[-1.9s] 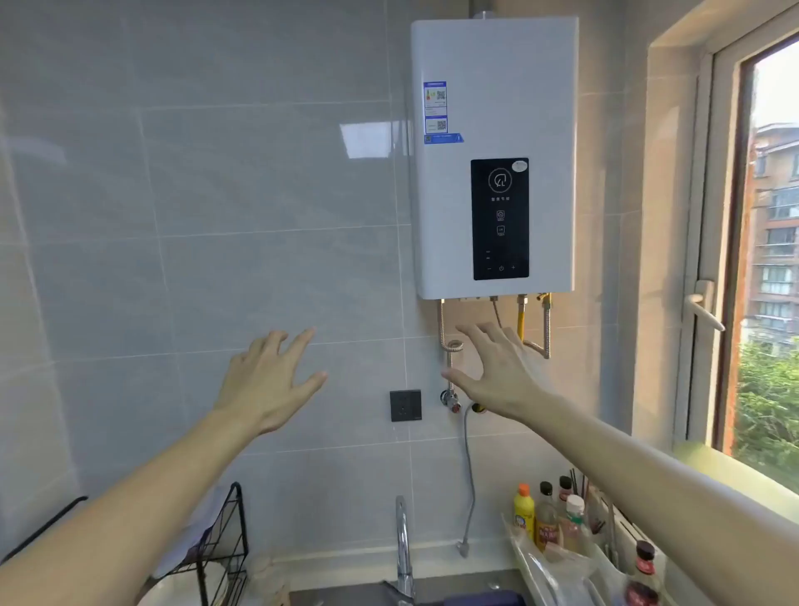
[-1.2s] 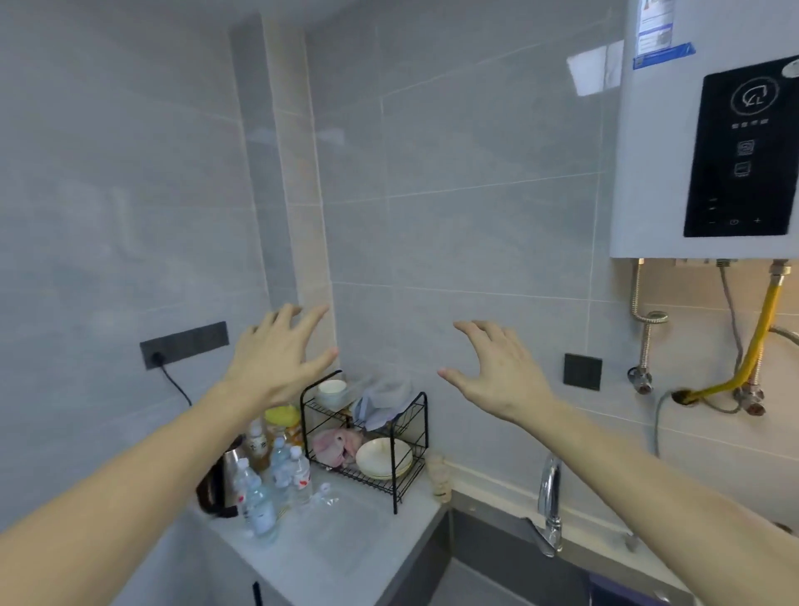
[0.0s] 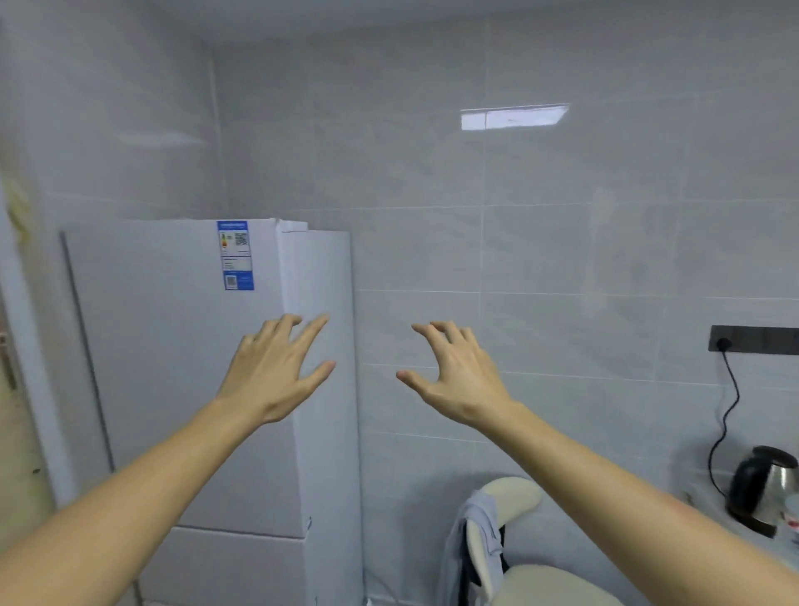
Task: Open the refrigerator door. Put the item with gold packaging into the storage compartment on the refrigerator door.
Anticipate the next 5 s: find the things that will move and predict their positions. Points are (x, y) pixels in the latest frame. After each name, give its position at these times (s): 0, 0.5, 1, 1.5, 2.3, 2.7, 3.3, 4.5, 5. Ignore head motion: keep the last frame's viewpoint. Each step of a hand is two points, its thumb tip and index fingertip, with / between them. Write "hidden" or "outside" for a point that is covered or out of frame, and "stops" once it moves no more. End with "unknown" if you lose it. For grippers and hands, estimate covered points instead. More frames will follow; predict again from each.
white upper refrigerator door: (187, 375) (187, 375) (187, 375) (164, 332) (148, 340) (81, 375) (58, 426) (242, 452) (144, 423)
left hand: (330, 357)/(321, 314) (135, 376)/(125, 338) (88, 393)/(77, 372) (111, 370)/(99, 361) (77, 382)/(61, 389) outside outside/(42, 530) (233, 574)/(274, 513) outside
right hand: (399, 366)/(417, 320) (186, 366)/(200, 325) (117, 378)/(118, 353) (98, 334)/(90, 324) (43, 347)/(52, 342) outside outside (238, 432)/(246, 374) outside

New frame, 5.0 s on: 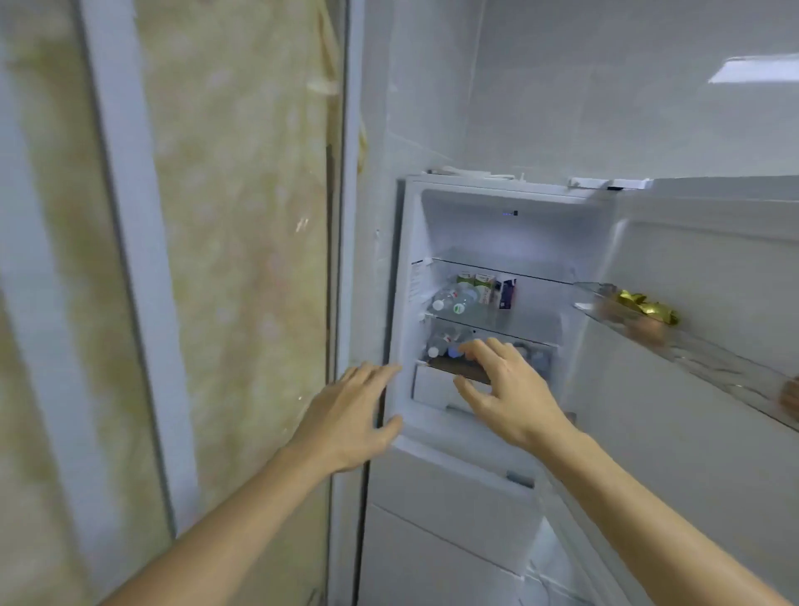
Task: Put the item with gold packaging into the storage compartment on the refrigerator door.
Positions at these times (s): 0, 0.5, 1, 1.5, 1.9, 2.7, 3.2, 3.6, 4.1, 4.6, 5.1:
left hand: (399, 412)/(399, 361) (123, 529)/(101, 472) unknown
right hand: (459, 373)/(459, 351) (157, 493)/(137, 469) unknown

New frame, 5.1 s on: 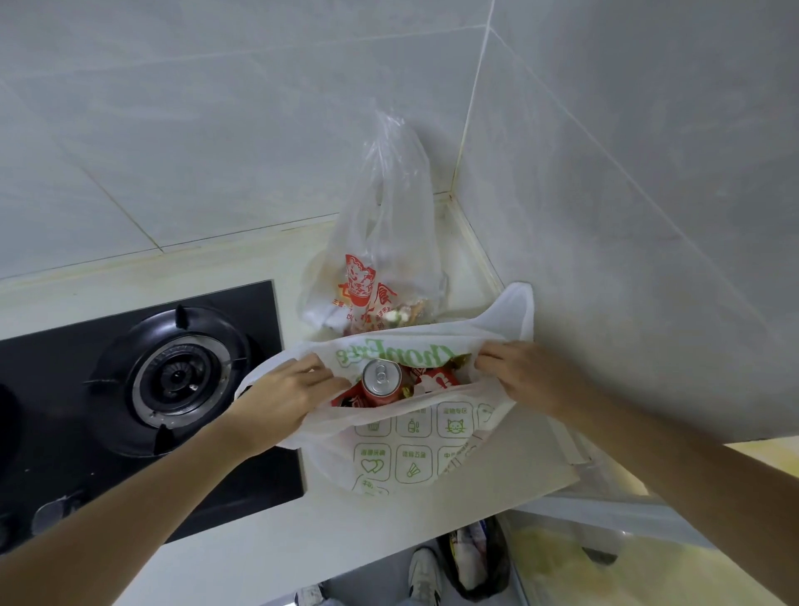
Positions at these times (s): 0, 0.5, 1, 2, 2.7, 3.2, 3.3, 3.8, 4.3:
gold foil packet: (459, 362) (459, 362) (459, 362) (459, 362) (459, 362) (459, 362) (459, 362) (459, 362) (440, 345)
left hand: (312, 404)/(344, 385) (336, 424)/(323, 363) (354, 427)/(338, 345) (366, 476)/(335, 375) (362, 436)/(341, 361) (362, 430)/(334, 339) (361, 428)/(333, 339) (324, 434)/(339, 393) (425, 440)/(432, 391)
right hand: (503, 374)/(484, 372) (480, 429)/(460, 340) (483, 411)/(463, 318) (485, 461)/(478, 360) (482, 423)/(460, 348) (476, 398)/(459, 322) (475, 395)/(460, 321) (492, 404)/(475, 359) (450, 363)/(436, 331)

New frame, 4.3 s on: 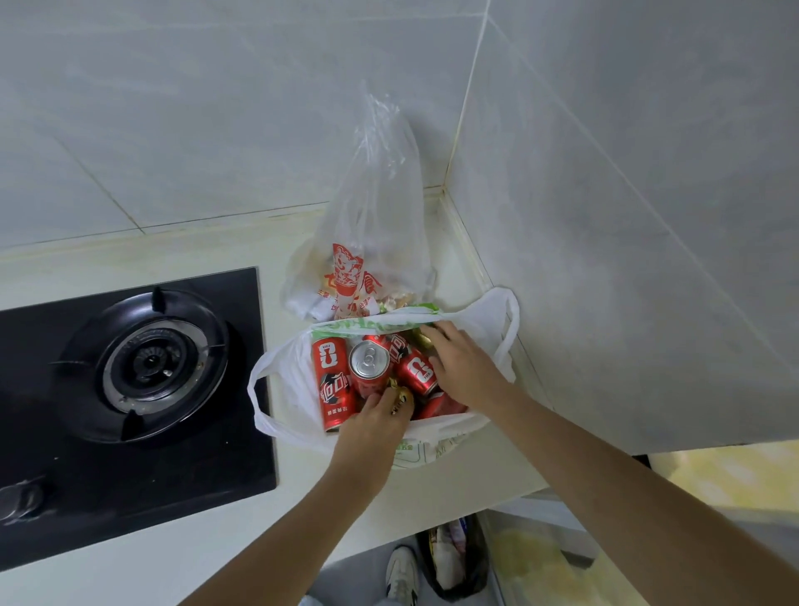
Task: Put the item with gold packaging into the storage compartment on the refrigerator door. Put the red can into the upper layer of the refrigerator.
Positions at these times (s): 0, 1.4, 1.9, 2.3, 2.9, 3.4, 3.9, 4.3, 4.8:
gold foil packet with black lettering: (398, 401) (465, 297) hidden hidden hidden hidden hidden hidden hidden
gold foil packet: (424, 340) (610, 308) hidden hidden hidden hidden hidden hidden hidden
left hand: (403, 435)/(413, 386) (471, 329)/(500, 254) unknown
right hand: (434, 359)/(420, 325) (583, 341)/(583, 270) unknown

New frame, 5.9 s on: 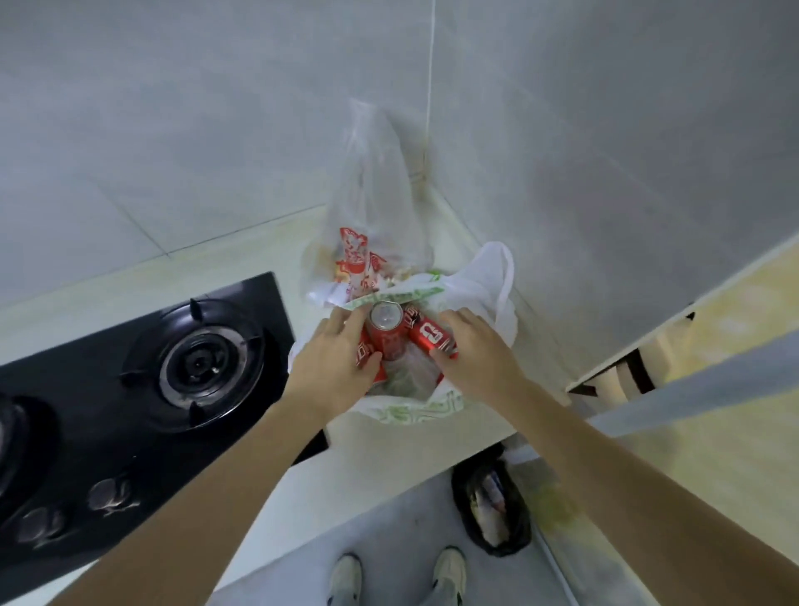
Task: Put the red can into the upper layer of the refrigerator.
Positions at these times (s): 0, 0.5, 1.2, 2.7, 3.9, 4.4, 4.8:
red cola can: (428, 332) (412, 318) (425, 323) hidden hidden hidden hidden
left hand: (376, 353)/(369, 304) (404, 339)/(388, 297) (400, 356)/(377, 323) unknown
right hand: (434, 350)/(437, 330) (407, 332)/(414, 306) (412, 349)/(426, 307) unknown

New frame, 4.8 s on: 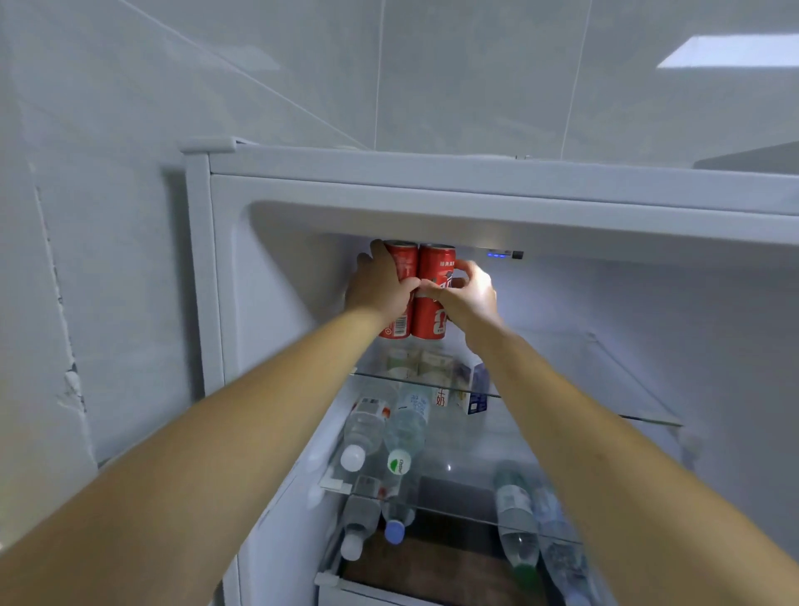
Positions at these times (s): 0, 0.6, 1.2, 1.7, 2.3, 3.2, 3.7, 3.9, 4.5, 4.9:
left hand: (421, 278)/(385, 256) (413, 276)/(391, 253) (406, 352)/(382, 314) outside unknown
right hand: (416, 283)/(445, 267) (428, 273)/(443, 278) (419, 351)/(440, 322) outside unknown

